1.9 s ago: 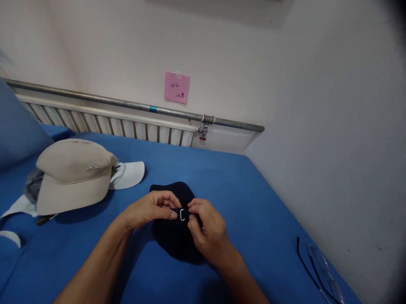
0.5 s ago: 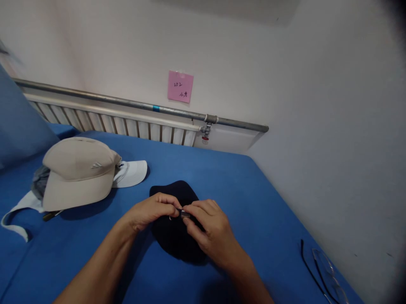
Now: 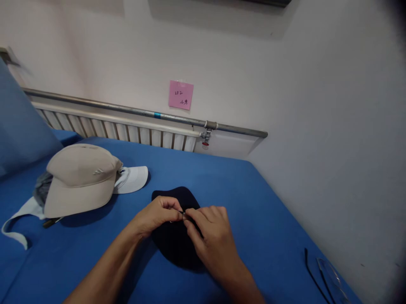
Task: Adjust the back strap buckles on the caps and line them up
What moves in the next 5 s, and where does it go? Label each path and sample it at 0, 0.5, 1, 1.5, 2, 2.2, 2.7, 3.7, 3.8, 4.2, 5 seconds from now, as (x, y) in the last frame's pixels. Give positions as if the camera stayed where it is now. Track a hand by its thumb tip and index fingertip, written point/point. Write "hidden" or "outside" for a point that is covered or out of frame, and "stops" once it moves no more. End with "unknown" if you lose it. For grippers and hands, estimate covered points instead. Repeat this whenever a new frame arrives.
dark navy baseball cap: (179, 231) (179, 229) (179, 228) (180, 233) (180, 233) (181, 232) (180, 233) (181, 231) (180, 233) (179, 235) (178, 239)
left hand: (182, 217)/(181, 218) (183, 215)/(180, 217) (182, 198)/(180, 215) (183, 245)/(188, 224) (192, 229)/(194, 225) (193, 229)/(194, 226) (192, 231)/(193, 228) (183, 228)/(188, 219) (183, 228)/(184, 222) (178, 232)/(181, 232) (182, 226)/(185, 227)
right hand: (190, 218)/(184, 216) (194, 221)/(188, 213) (194, 222)/(188, 218) (194, 222)/(191, 226) (197, 222)/(195, 226) (197, 221)/(195, 226) (200, 223)/(198, 228) (202, 219)/(201, 223) (200, 219)/(197, 223) (195, 224)/(191, 231) (193, 222)/(193, 228)

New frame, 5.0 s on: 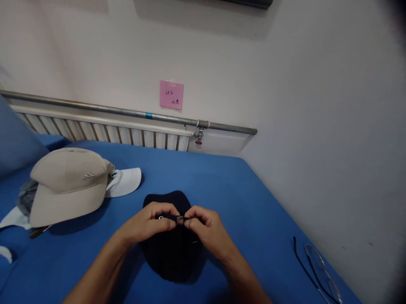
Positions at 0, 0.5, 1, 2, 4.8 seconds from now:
left hand: (175, 225)/(178, 225) (182, 225)/(178, 227) (175, 225)/(177, 226) (161, 208)/(160, 216) unknown
right hand: (186, 219)/(186, 225) (185, 219)/(183, 226) (188, 218)/(187, 226) (203, 212)/(191, 204) (191, 204)/(183, 219)

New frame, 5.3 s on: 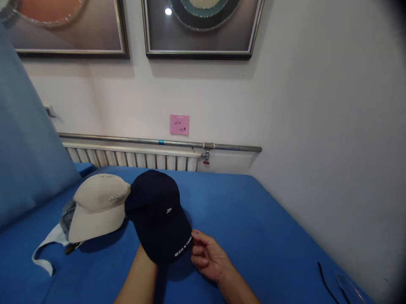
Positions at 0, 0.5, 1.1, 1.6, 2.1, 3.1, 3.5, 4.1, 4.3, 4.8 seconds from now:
dark navy baseball cap: (159, 215) (167, 211) (236, 169) (245, 181) (253, 193) stops
right hand: (190, 232)/(196, 233) (196, 226)/(203, 226) (248, 190)/(245, 190) unknown

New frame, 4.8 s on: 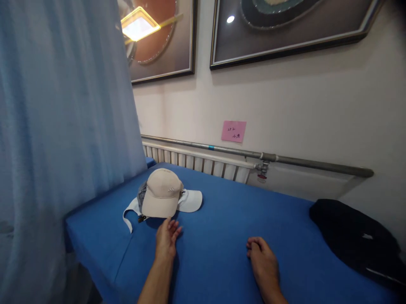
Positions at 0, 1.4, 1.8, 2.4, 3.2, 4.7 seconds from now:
beige baseball cap: (162, 193) (270, 267) (262, 263) (246, 255) (237, 251) (240, 253)
left hand: (171, 215)/(170, 216) (224, 226)/(224, 218) unknown

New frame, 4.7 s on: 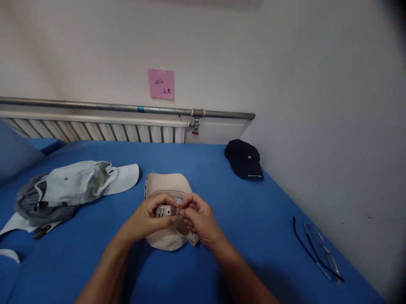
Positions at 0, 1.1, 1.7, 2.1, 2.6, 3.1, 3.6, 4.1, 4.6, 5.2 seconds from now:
beige baseball cap: (169, 211) (169, 209) (170, 209) (171, 202) (170, 204) (173, 202) (175, 200) (174, 202) (168, 207) (171, 207)
left hand: (174, 216)/(175, 210) (160, 204)/(164, 193) (158, 209)/(160, 209) (159, 204)/(160, 205) (169, 219)/(169, 205) (169, 210)/(172, 216) (171, 206)/(171, 213) (171, 206)/(173, 211) (167, 199)/(161, 197) (171, 206)/(170, 196)
right hand: (181, 211)/(185, 207) (203, 195)/(199, 193) (181, 213)/(176, 212) (181, 214)/(170, 215) (191, 211)/(178, 208) (191, 210)/(180, 207) (195, 206)/(186, 204) (192, 205)/(186, 206) (181, 210)/(177, 212) (184, 205)/(183, 210)

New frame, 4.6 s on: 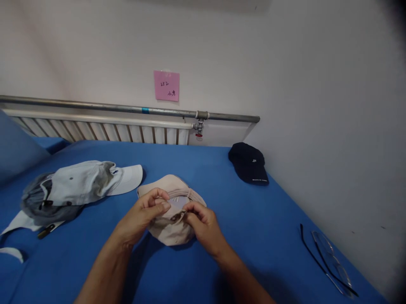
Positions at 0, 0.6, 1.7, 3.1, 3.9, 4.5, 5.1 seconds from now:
beige baseball cap: (173, 210) (175, 210) (170, 211) (171, 218) (169, 222) (169, 220) (162, 212)
left hand: (173, 202)/(166, 199) (176, 209)/(175, 199) (171, 205)/(166, 212) (148, 221)/(151, 221) (150, 232)/(154, 234) (159, 232)/(163, 239) (160, 190)/(167, 192)
right hand: (186, 214)/(182, 215) (189, 208)/(187, 213) (181, 211)/(183, 219) (209, 207)/(204, 205) (188, 232)/(181, 232) (190, 200)/(191, 195) (170, 228)/(157, 213)

